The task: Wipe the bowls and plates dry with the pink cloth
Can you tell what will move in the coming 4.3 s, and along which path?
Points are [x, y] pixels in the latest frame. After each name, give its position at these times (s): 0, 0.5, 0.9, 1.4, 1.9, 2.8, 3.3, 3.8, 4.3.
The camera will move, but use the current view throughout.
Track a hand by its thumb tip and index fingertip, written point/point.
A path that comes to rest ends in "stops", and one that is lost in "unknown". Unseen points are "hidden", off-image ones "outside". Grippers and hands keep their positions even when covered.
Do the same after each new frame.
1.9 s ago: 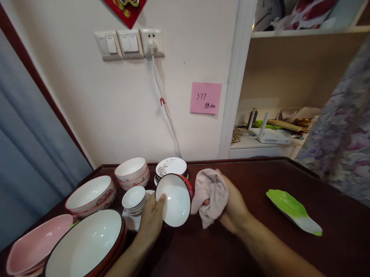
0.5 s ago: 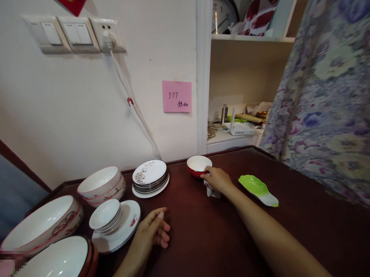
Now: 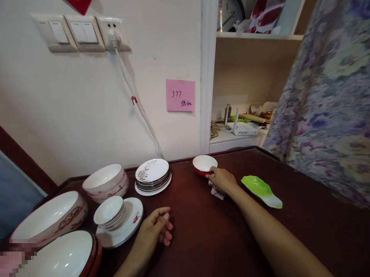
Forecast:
pink cloth: [217, 192] [211, 188] [174, 214] [127, 217] [119, 198] [170, 235] [178, 199] [172, 215] [173, 228]
white bowl with red floral pattern: [104, 179] [104, 179] [104, 179] [104, 179] [104, 186] [154, 205] [164, 212] stops
left hand: [170, 212]/[169, 210] [163, 210]/[164, 209] [160, 212]/[163, 211] [161, 214]/[165, 215] [162, 215]/[165, 212] [134, 208]/[157, 197] [146, 207]/[161, 199] [147, 208]/[166, 198] [154, 220]/[161, 201]
right hand: [208, 175]/[210, 173] [201, 175]/[200, 168] [166, 204]/[163, 201] [118, 212]/[119, 205] [111, 193]/[111, 187] [165, 224]/[163, 223] [181, 201]/[176, 185] [174, 231]/[164, 231] [166, 248]/[154, 233]

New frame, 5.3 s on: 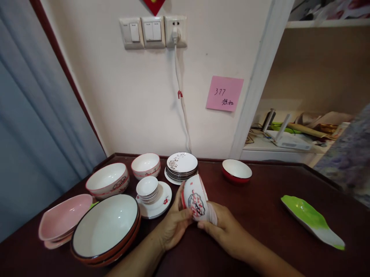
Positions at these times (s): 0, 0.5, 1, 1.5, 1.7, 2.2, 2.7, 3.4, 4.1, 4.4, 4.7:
pink cloth: [210, 215] [203, 213] [206, 223] [204, 216] [200, 195] [209, 219] [203, 233] [200, 226] [201, 223] [201, 205] [202, 215]
white bowl with red floral pattern: [195, 199] [193, 201] [194, 201] [194, 199] [194, 199] [197, 202] [200, 212] [199, 207] [195, 204] [195, 204] [198, 200]
left hand: [190, 208]/[189, 185] [179, 197]/[196, 195] [182, 202]/[192, 193] [189, 212]/[190, 188] [178, 195]/[197, 194] [184, 202]/[188, 186] [180, 197]/[202, 203] [179, 196]/[197, 201] [179, 202]/[191, 197] [177, 195]/[195, 194] [188, 211]/[188, 185]
right hand: [199, 224]/[196, 214] [201, 231]/[193, 225] [199, 230]/[192, 218] [199, 227]/[192, 208] [203, 225]/[192, 222] [204, 215]/[195, 220] [197, 240]/[187, 202] [196, 244]/[186, 203] [198, 236]/[186, 214] [204, 221]/[191, 219] [200, 228]/[191, 210]

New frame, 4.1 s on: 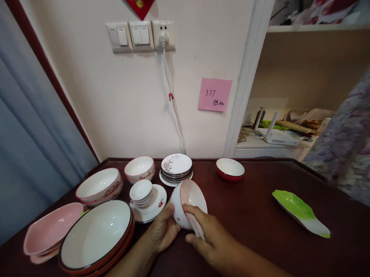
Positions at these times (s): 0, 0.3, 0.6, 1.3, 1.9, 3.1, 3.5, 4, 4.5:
pink cloth: [195, 224] [196, 206] [197, 216] [194, 216] [194, 208] [194, 225] [191, 210] [195, 206] [197, 223]
white bowl with red floral pattern: [188, 205] [189, 205] [191, 201] [191, 200] [192, 203] [191, 204] [197, 210] [191, 204] [190, 201]
left hand: [173, 204]/[185, 199] [171, 197]/[189, 195] [182, 212]/[182, 187] [180, 209]/[188, 199] [179, 210]/[185, 190] [174, 205]/[187, 197] [176, 207]/[191, 200] [171, 199]/[189, 197] [176, 202]/[187, 197]
right hand: [192, 237]/[180, 216] [199, 221]/[185, 221] [195, 228]/[185, 211] [194, 232]/[181, 209] [195, 233]/[184, 221] [189, 258]/[181, 214] [186, 239]/[184, 199] [205, 227]/[188, 223] [190, 241]/[181, 208]

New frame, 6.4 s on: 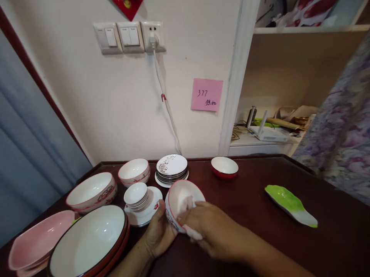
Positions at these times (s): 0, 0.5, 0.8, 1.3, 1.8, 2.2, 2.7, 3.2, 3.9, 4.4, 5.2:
pink cloth: [190, 217] [192, 218] [191, 196] [205, 222] [204, 201] [211, 183] [210, 198] [206, 187] [209, 185] stops
white bowl with red floral pattern: [185, 205] [188, 202] [185, 199] [188, 208] [188, 207] [202, 205] [189, 203] [192, 204] [194, 202] [193, 198] [195, 203]
left hand: [165, 198]/[187, 200] [177, 213]/[178, 188] [167, 197]/[182, 193] [169, 204]/[184, 197] [176, 222]/[174, 186] [197, 230]/[192, 189] [193, 219]/[181, 190] [189, 210]/[187, 198] [192, 210]/[190, 199] [191, 205]/[189, 199] [192, 210]/[188, 195]
right hand: [192, 245]/[177, 229] [188, 230]/[181, 217] [198, 216]/[184, 215] [198, 213]/[196, 219] [196, 196]/[195, 189] [211, 190]/[205, 180] [199, 195]/[197, 184] [205, 197]/[200, 181] [205, 192]/[202, 178] [204, 190]/[201, 180] [205, 189]/[202, 180]

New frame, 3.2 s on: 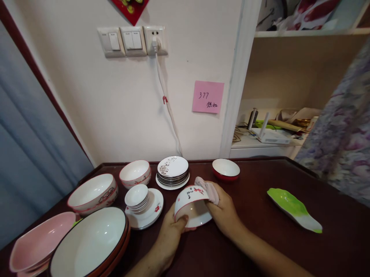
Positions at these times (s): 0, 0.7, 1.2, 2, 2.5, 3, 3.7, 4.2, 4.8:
pink cloth: [208, 189] [211, 188] [214, 189] [212, 189] [214, 195] [213, 201] [216, 241] [204, 214] [244, 186]
white bowl with red floral pattern: [193, 207] [195, 204] [195, 201] [196, 206] [194, 201] [192, 200] [176, 195] [185, 195] [226, 159]
left hand: [190, 213]/[188, 200] [193, 213]/[191, 202] [192, 208]/[191, 201] [194, 213]/[189, 197] [191, 209]/[187, 195] [191, 208]/[189, 196] [179, 204]/[171, 190] [181, 202]/[185, 200] [194, 211]/[193, 204]
right hand: [207, 200]/[201, 183] [207, 195]/[203, 180] [206, 193]/[203, 183] [206, 192]/[204, 182] [203, 196]/[202, 189] [200, 198]/[199, 194] [203, 219]/[208, 229] [207, 218]/[196, 209] [232, 167]/[232, 168]

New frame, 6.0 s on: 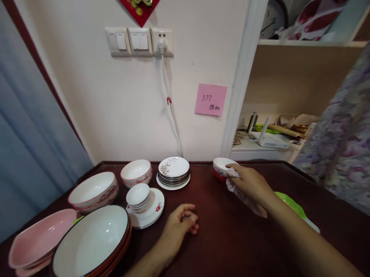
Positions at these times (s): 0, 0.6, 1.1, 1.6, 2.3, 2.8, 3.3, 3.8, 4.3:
pink cloth: [243, 194] [177, 183] [166, 202] [141, 246] [216, 225] [190, 206] [190, 220] [189, 236] [192, 220]
orange bowl with white inside: [91, 242] [91, 242] [101, 228] [112, 214] [182, 199] [181, 197] [189, 199] [191, 202] [187, 194]
right hand: [230, 177]/[225, 167] [182, 185]/[174, 178] unknown

